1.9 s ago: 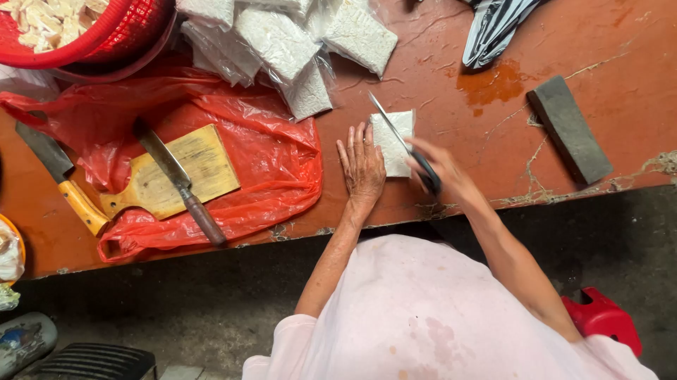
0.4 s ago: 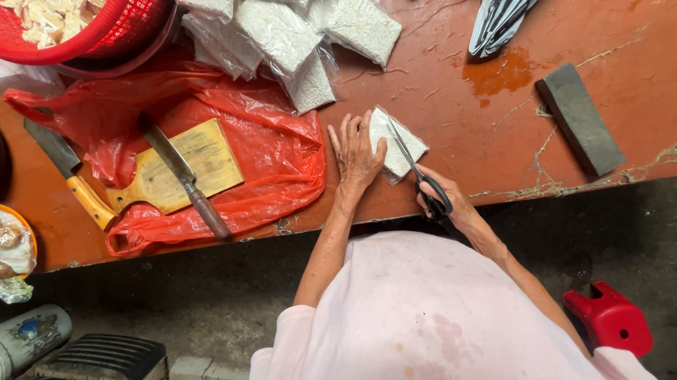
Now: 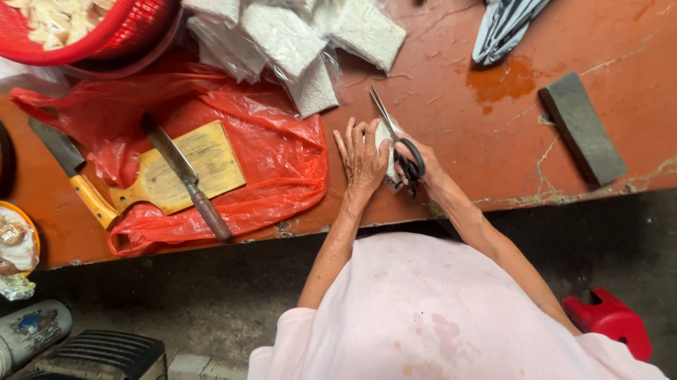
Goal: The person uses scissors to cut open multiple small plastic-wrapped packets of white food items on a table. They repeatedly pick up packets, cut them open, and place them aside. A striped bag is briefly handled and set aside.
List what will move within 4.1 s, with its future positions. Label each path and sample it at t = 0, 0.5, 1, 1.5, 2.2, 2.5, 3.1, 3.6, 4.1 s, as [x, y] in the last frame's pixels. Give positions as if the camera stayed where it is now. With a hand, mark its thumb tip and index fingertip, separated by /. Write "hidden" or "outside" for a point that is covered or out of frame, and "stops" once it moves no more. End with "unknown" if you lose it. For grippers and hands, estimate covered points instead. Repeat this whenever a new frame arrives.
black-handled scissors: [397, 142] [462, 159] [481, 151] [507, 154] [503, 169] [504, 167] [472, 169] [434, 202] [438, 186]
black-and-white striped bag: [504, 26] [504, 26] [504, 26] outside outside [534, 25] stops
white wrapped packet: [387, 150] [368, 92] outside stops
white wrapped packet: hidden hidden hidden hidden hidden [521, 15] [412, 135] [414, 133] [441, 83]
white wrapped packet: hidden hidden hidden hidden outside outside [441, 92] [457, 97] [491, 98]
left hand: [387, 143]/[377, 120] [345, 56]/[354, 58] outside outside outside outside [422, 99]/[414, 86] [443, 75]/[432, 59] [467, 111]/[470, 87]
right hand: [399, 146]/[388, 137] [476, 167]/[456, 150] [490, 158]/[477, 139] [514, 160]/[502, 144] [509, 178]/[500, 161] [510, 178]/[502, 157] [480, 180]/[467, 161] [432, 214]/[424, 191] [433, 192]/[433, 172]

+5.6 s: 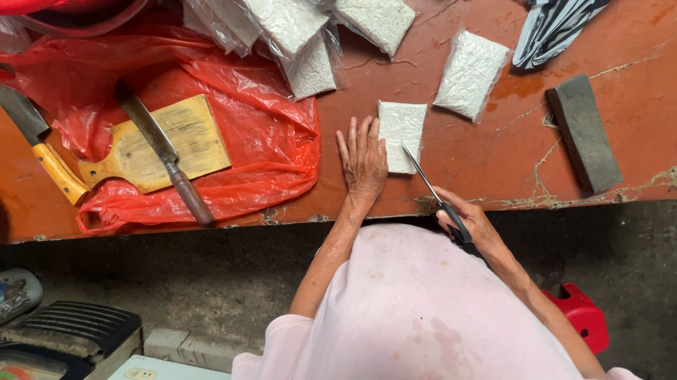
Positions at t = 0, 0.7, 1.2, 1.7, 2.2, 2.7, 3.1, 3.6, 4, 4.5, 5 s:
black-handled scissors: [438, 199] [439, 205] [419, 176] [414, 130] [496, 164] [486, 154] [443, 193] [453, 216] [461, 208] [434, 142] [449, 205]
white wrapped packet: [401, 136] [394, 141] [401, 140] [393, 146] outside outside stops
white wrapped packet: [472, 74] [472, 74] [472, 74] [472, 74] [472, 74] [467, 78] [421, 118] [428, 135] [426, 136] [428, 135] [416, 142]
left hand: [384, 142]/[376, 120] [384, 149]/[366, 121] [389, 135]/[376, 106] [380, 118]/[380, 106] outside [460, 92]/[457, 56] [376, 121]/[376, 108] [406, 138]/[406, 112] [409, 138]/[405, 112] [409, 136]/[405, 112] [403, 141]/[392, 107]
right hand: [439, 212]/[434, 187] [438, 216]/[427, 189] [422, 185]/[413, 166] [431, 133]/[411, 134] [514, 176]/[489, 150] [494, 161]/[480, 144] [455, 208]/[442, 185] [454, 227]/[448, 204] [464, 222]/[456, 201] [429, 149]/[432, 129] [449, 216]/[443, 192]

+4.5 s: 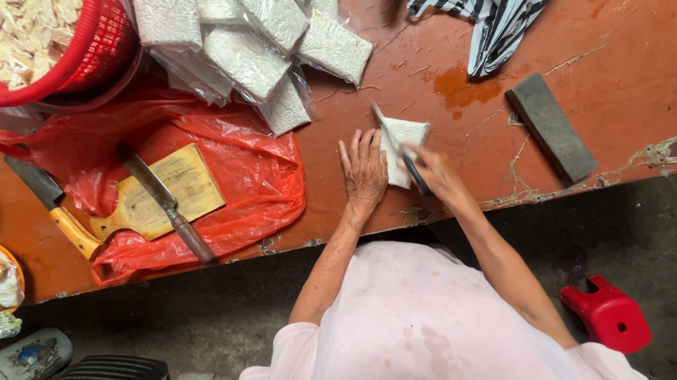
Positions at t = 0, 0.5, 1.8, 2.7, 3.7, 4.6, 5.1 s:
black-handled scissors: [404, 156] [431, 213] [453, 156] [498, 131] [507, 117] [512, 77] [486, 179]
black-and-white striped bag: [489, 23] [489, 23] [489, 23] outside outside outside [428, 18]
white wrapped packet: [403, 150] [392, 157] [331, 76] [347, 13] stops
white wrapped packet: hidden hidden hidden hidden hidden [495, 15] [415, 125]
left hand: [384, 153]/[376, 132] [379, 159]/[362, 130] [298, 55]/[301, 47] outside outside outside [389, 136]/[402, 120]
right hand: [400, 164]/[402, 145] [430, 224]/[425, 201] [468, 163]/[448, 150] [507, 142]/[494, 121] [497, 125]/[511, 102] [510, 75]/[506, 64] [497, 190]/[481, 170]

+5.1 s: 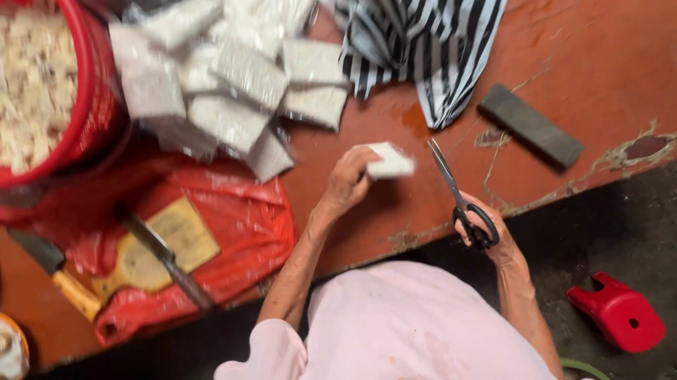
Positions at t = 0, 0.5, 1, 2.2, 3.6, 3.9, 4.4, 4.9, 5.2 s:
black-handled scissors: [460, 202] [414, 250] [399, 240] [382, 234] [347, 228] [349, 204] [346, 205] [384, 167] [384, 167]
black-and-white striped bag: [423, 47] [423, 47] [423, 47] [423, 47] [423, 47] [423, 47] [423, 47] [423, 47] outside
white wrapped packet: [387, 160] [366, 188] [366, 186] [366, 191] [360, 213] [353, 224] [97, 79] [191, 83] [191, 83]
left hand: [365, 173]/[375, 157] [355, 197]/[341, 177] [357, 197]/[344, 175] [356, 192]/[332, 171] [341, 193]/[342, 188] [337, 201]/[340, 197] [106, 82]/[107, 61] [294, 62]/[292, 40] [373, 31]/outside
right hand: [471, 212]/[455, 193] [429, 258]/[421, 236] [412, 247]/[408, 224] [399, 235]/[392, 215] [385, 214]/[374, 224] [404, 180]/[381, 186] [377, 223]/[386, 197] [424, 183]/[424, 169] [520, 139]/[541, 106]

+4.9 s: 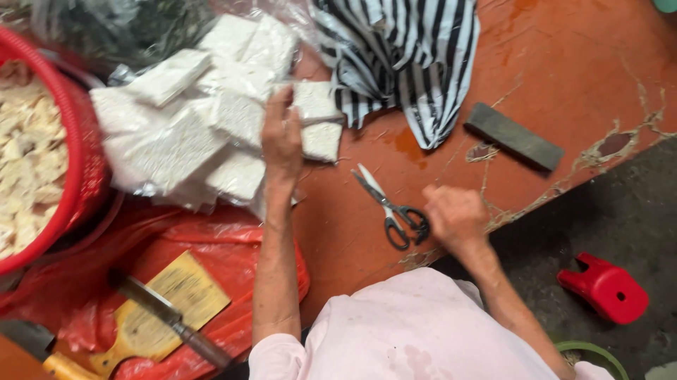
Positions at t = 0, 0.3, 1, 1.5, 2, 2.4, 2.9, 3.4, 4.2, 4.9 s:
black-and-white striped bag: [402, 58] [402, 39] [395, 23] [390, 118] [377, 109] [361, 126] [387, 151] [374, 168] [531, 4] [412, 9]
gray sharpening stone: [513, 138] [508, 131] [530, 118] stops
left hand: [293, 108]/[289, 87] [362, 69]/[335, 37] [319, 90]/[322, 106] [318, 175]/[313, 155] outside [320, 13]/[305, 17] [334, 79]/[328, 60] [318, 59]/[318, 68] outside [350, 4]/[341, 1]
right hand: [431, 205]/[429, 192] [509, 151]/[524, 120] [466, 7]/[453, 14] [458, 182]/[439, 165] [445, 8]/[430, 9] [428, 108]/[424, 103] [468, 89]/[457, 94] [435, 96]/[424, 101] outside [672, 37]/[626, 45]

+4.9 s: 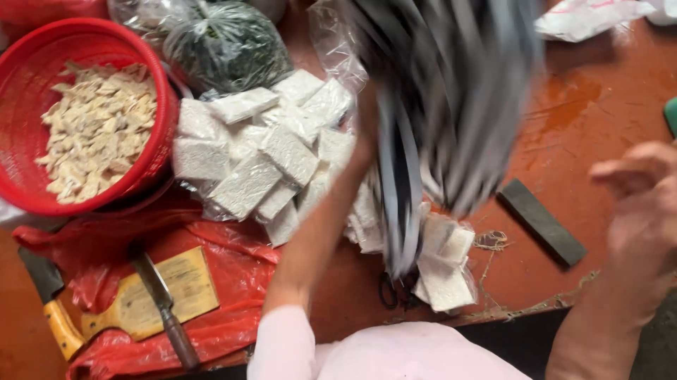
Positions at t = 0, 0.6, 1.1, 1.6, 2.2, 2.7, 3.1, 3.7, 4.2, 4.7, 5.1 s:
black-handled scissors: [396, 287] [396, 287] [396, 287] [396, 287] [398, 232] [408, 241] [414, 295] [441, 341] [407, 362] [365, 319] [367, 332]
black-and-white striped bag: [444, 106] [393, 62] [393, 62] [393, 62] [393, 62] hidden hidden hidden hidden hidden hidden
white wrapped packet: [289, 154] [289, 154] [289, 154] [289, 154] [310, 130] [307, 133] [307, 133] hidden hidden hidden hidden
white wrapped packet: hidden hidden [353, 156] [353, 156] [355, 155] [334, 180] [353, 251] [366, 299] [366, 291] stops
white wrapped packet: [444, 283] [434, 277] [453, 231] [460, 231] stops
white wrapped packet: [457, 243] [458, 242] [487, 153] [485, 184] stops
white wrapped packet: [386, 198] [386, 198] [416, 134] [438, 153] [438, 153] [438, 153] [438, 153] hidden hidden hidden hidden
white wrapped packet: [391, 231] [391, 231] [432, 167] hidden hidden hidden hidden hidden hidden hidden hidden
white wrapped packet: [435, 232] [434, 232] [463, 153] [488, 133] [488, 133] [488, 133] [488, 133] hidden hidden hidden hidden
white wrapped packet: hidden [335, 194] [318, 195] stops
left hand: [394, 91]/[389, 86] [336, 175]/[330, 149] [413, 180]/[406, 153] [318, 230]/[329, 204] [350, 172]/[365, 157] [318, 177]/[320, 168] [333, 234]/[341, 225] [357, 323]/[364, 305] [360, 294]/[347, 274] stops
right hand: [644, 185]/[607, 181] [425, 291]/[439, 268] [450, 213]/[458, 199] [401, 272]/[401, 255] [410, 259]/[420, 237] [406, 262]/[416, 238] [443, 309]/[433, 277] [445, 335]/[442, 303] [425, 367]/[412, 345] [375, 318]/[374, 297] [380, 318]/[374, 300]

